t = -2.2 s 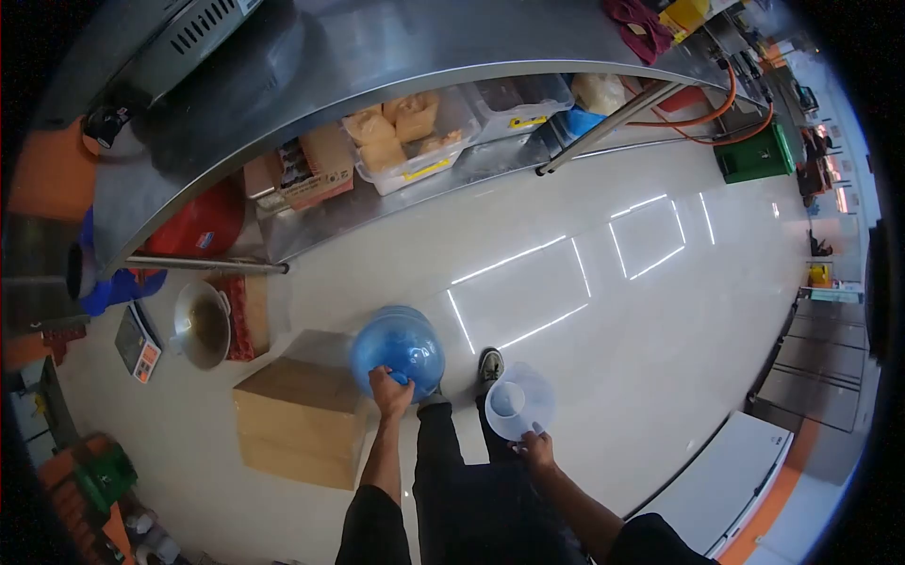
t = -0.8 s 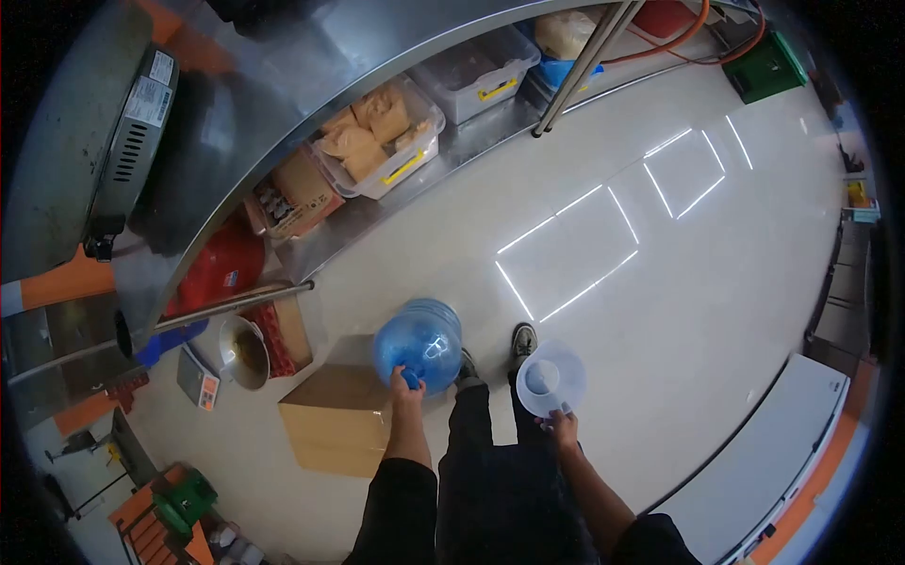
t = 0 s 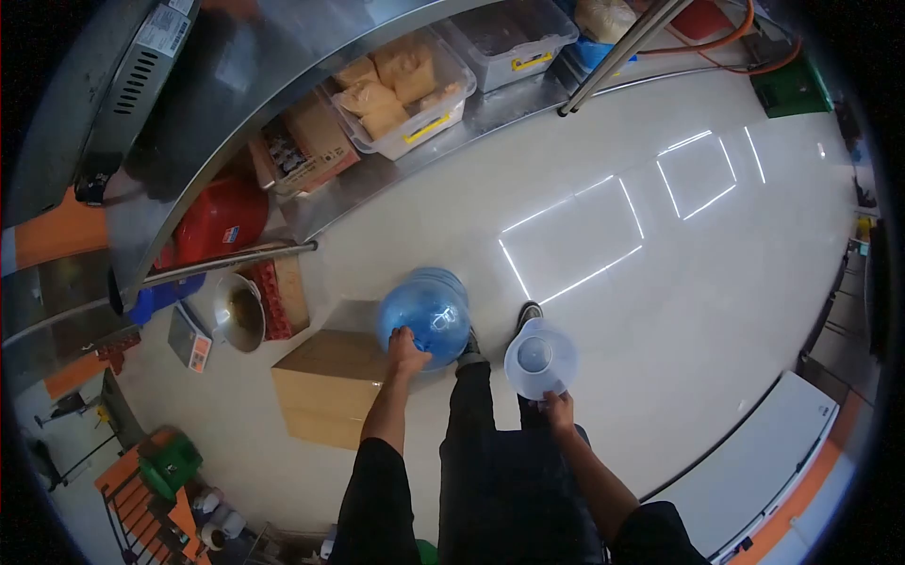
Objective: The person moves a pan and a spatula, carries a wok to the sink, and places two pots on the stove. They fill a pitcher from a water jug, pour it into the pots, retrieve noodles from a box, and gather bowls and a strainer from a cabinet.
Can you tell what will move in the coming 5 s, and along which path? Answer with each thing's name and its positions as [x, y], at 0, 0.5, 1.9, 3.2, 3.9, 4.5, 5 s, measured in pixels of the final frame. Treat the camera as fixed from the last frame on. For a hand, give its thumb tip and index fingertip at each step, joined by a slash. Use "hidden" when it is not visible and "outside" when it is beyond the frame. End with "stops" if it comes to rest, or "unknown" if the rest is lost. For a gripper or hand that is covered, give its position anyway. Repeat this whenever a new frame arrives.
clear plastic pitcher: [540, 362] [549, 355] outside stops
left hand: [427, 349]/[412, 332] [426, 348]/[411, 334] [422, 352]/[400, 337] [408, 334]/[416, 327] stops
right hand: [548, 388]/[545, 383] [557, 385]/[554, 378] [398, 195]/[413, 185] [401, 339]/[403, 334] stops

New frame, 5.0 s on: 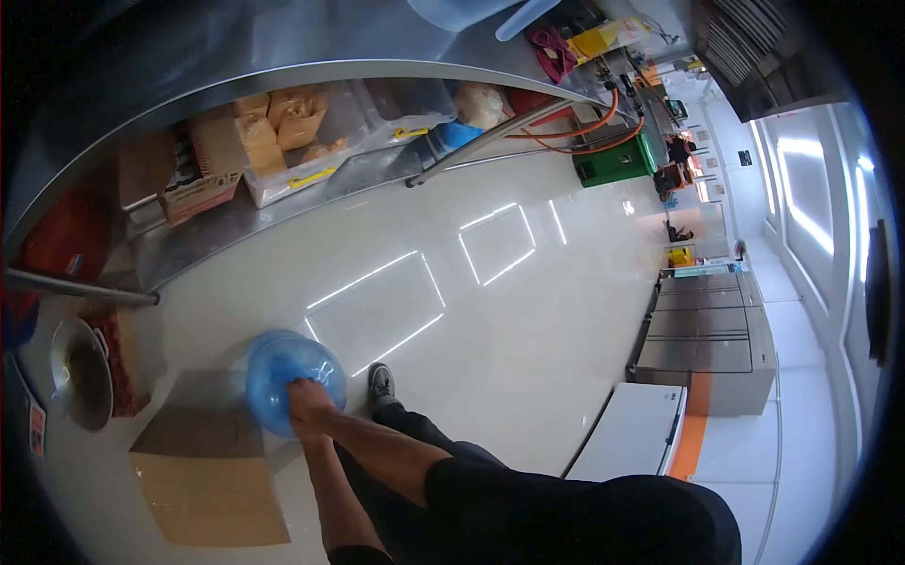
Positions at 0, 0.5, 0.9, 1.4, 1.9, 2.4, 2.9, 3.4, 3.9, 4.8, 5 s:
large blue water jug: [293, 379] [294, 379] [295, 382] [295, 382] [295, 382] [295, 382] [320, 371] [374, 347] [395, 330] [372, 337] [368, 339]
clear plastic pitcher: [474, 13] [474, 13] [474, 13] outside [570, 130] [387, 367] [357, 354] [401, 332] [425, 317] stops
left hand: [301, 389]/[311, 382] [300, 401]/[313, 395] [259, 407]/[254, 405] [372, 4]/outside [363, 88]/[329, 34] [338, 421]/[315, 391] [341, 401]/[335, 379] [432, 351]/[429, 333] [456, 327]/[452, 314] [438, 322]/[434, 314] [436, 325]/[430, 315]
right hand: [295, 397]/[293, 388] [296, 409]/[298, 400] [544, 137]/[536, 133] outside/[551, 14] [645, 191]/[636, 186] [396, 394]/[389, 394] [366, 381]/[376, 373] [429, 345]/[426, 344] [454, 326]/[452, 326] stops

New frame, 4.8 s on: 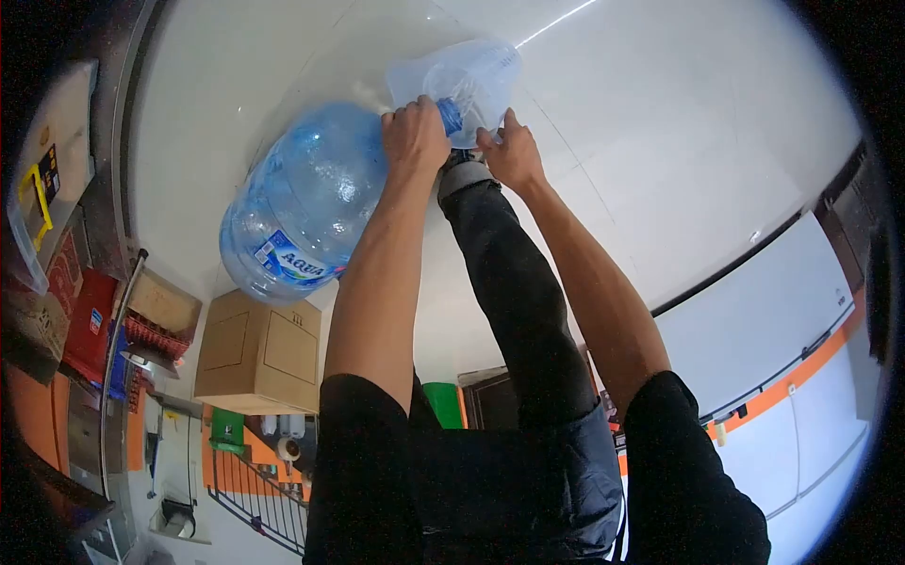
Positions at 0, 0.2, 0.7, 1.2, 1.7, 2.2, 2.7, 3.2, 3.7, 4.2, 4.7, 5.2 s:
large blue water jug: [308, 201] [308, 202] [309, 201] [305, 203] [303, 204] [303, 208] [303, 216] [286, 244] [254, 324] [270, 337] [279, 319] [279, 319]
clear plastic pitcher: [460, 85] [454, 86] [454, 87] [451, 87] [446, 86] [437, 91] [431, 96] [406, 131] [298, 253] [331, 325] [345, 492] [469, 549]
left hand: [438, 129]/[427, 109] [439, 133]/[422, 112] [429, 131]/[418, 111] [430, 129]/[411, 108] [425, 131]/[409, 109] [418, 134]/[400, 113] [403, 139]/[390, 119] [353, 200]/[329, 177] [264, 377]/[237, 369] [275, 400]/[257, 402] [207, 491]/[203, 477] unknown
right hand: [478, 133]/[502, 117] [475, 134]/[497, 121] [473, 131]/[495, 122] [466, 134]/[492, 119] [463, 135]/[492, 117] [451, 136]/[480, 119] [449, 134]/[470, 117] [437, 166]/[436, 163] [340, 285]/[346, 281] [392, 353]/[382, 327] [420, 530]/[414, 485] outside/[542, 548]

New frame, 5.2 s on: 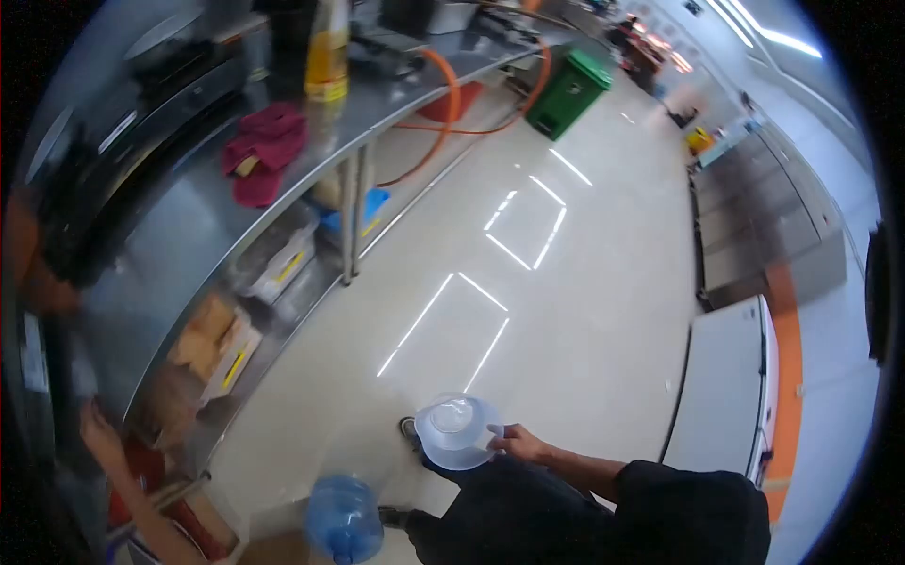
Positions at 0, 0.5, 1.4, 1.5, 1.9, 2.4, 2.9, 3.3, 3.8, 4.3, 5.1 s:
clear plastic pitcher: [457, 431] [465, 464] [444, 521] [444, 516] [444, 526] [444, 544] [453, 545] [457, 550] [484, 542] [488, 263] outside
left hand: [94, 404]/[87, 400] [321, 562]/[308, 553] [341, 545]/[336, 539] [341, 547]/[337, 541] [336, 542]/[334, 540] [329, 538]/[331, 537] [327, 542]/[328, 543] [328, 540]/[317, 540] outside [316, 466]/[319, 460] [179, 71]/[184, 77]
right hand: [493, 444]/[486, 440] [494, 492]/[486, 492] [462, 538]/[460, 526] [463, 534]/[461, 522] [466, 541]/[463, 528] [470, 555]/[465, 552] [480, 557]/[474, 549] outside/[483, 550] [543, 539]/[527, 508] [570, 287]/[537, 238] outside

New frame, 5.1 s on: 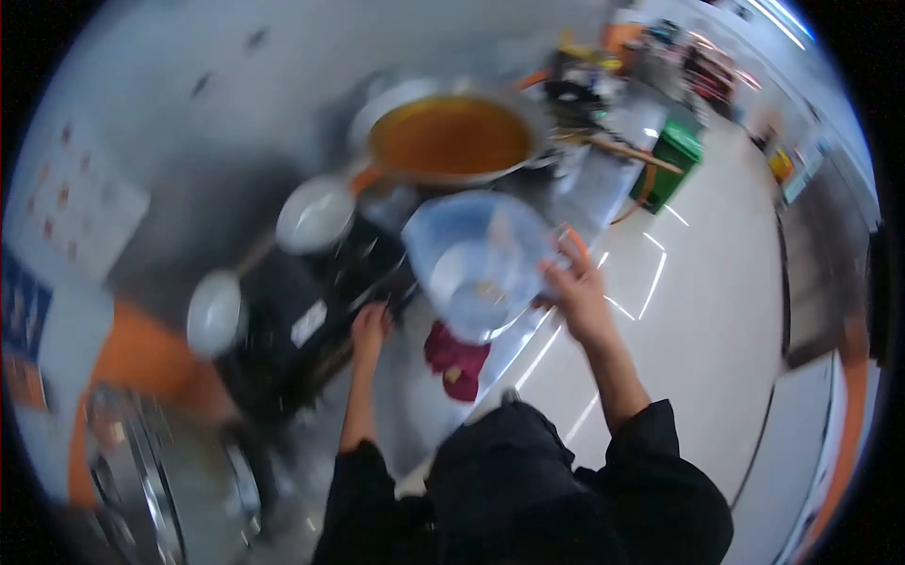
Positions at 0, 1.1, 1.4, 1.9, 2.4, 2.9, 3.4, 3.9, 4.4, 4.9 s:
clear plastic pitcher: [478, 263] [468, 251] [468, 262] [438, 221] [378, 192] [355, 204] [349, 219] stops
left hand: [381, 306]/[384, 307] [385, 291]/[398, 293] [383, 294]/[397, 299] [348, 260]/[369, 262] [358, 253]/[365, 249] [357, 261]/[368, 264] [353, 261]/[363, 265] [360, 260]/[369, 265] [361, 266]/[369, 268] [363, 270]/[370, 270]
right hand: [544, 262]/[542, 240] [523, 257]/[524, 236] [524, 265]/[525, 243] [493, 211]/[495, 192] [415, 163]/[420, 152] [363, 162]/[368, 157] [329, 170]/[340, 169] stops

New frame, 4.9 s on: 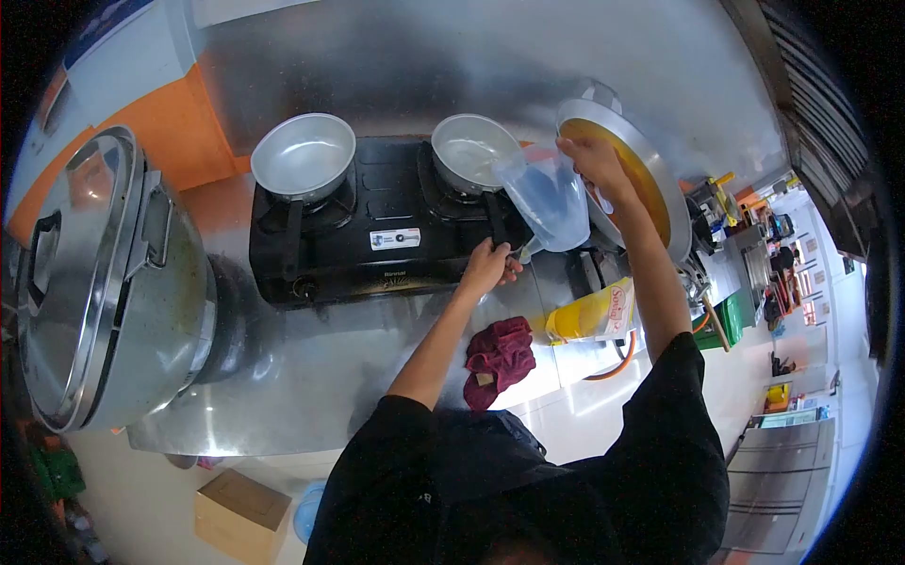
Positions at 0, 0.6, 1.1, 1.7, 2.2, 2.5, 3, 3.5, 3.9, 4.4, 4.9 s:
clear plastic pitcher: [544, 196] [545, 194] [544, 194] [553, 187] [484, 144] [387, 149] [366, 153] [361, 145] [354, 140] [351, 134] [359, 136]
small metal saucepan with black handle: [303, 158] [303, 158] [303, 158] [303, 158] [303, 158] [304, 158] [292, 163] [289, 163] [284, 165] [280, 166] [276, 166]
left hand: [506, 242]/[509, 246] [505, 243]/[506, 248] [503, 245]/[505, 249] [456, 280]/[457, 275] [287, 293]/[297, 288] [291, 233]/[302, 236] [287, 239]/[296, 247] [290, 238]/[299, 247] [287, 245]/[297, 254] [286, 250]/[302, 254] [291, 282]/[295, 287]
right hand: [562, 139]/[570, 153] [557, 137]/[571, 152] [555, 134]/[571, 151] [587, 152]/[592, 148] [545, 88]/[547, 88] [418, 79]/[436, 79] [345, 95]/[372, 90] [318, 97]/[356, 90] [304, 103]/[333, 81] [299, 106]/[327, 85] [345, 83]/[378, 65]

